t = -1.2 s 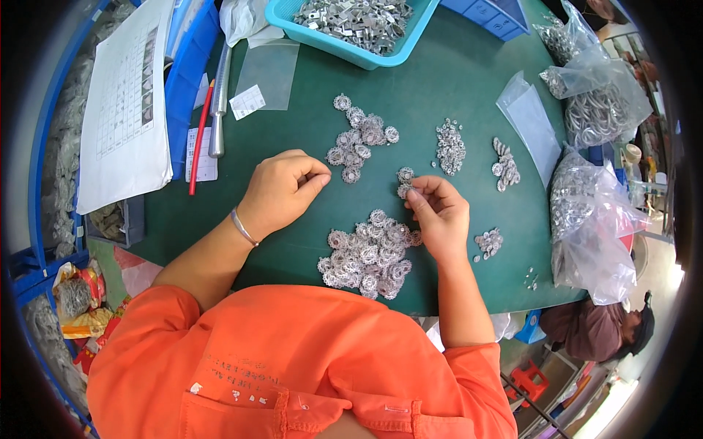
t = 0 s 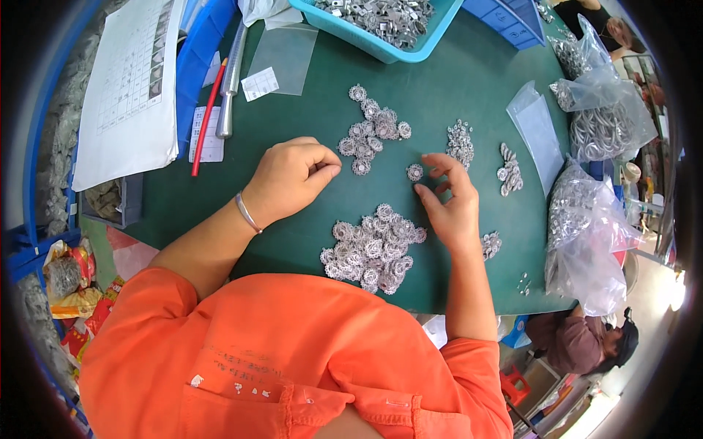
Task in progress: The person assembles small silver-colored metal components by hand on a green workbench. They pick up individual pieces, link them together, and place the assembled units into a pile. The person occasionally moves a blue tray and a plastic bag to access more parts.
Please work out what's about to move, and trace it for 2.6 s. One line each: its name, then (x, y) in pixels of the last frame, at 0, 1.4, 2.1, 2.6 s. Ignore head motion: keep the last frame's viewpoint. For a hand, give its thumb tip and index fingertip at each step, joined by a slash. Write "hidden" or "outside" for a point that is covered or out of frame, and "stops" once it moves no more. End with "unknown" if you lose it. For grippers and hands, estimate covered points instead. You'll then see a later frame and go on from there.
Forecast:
right hand: (422, 185)/(431, 158) (416, 192)/(436, 170) (419, 193)/(435, 173) (419, 198)/(424, 188)

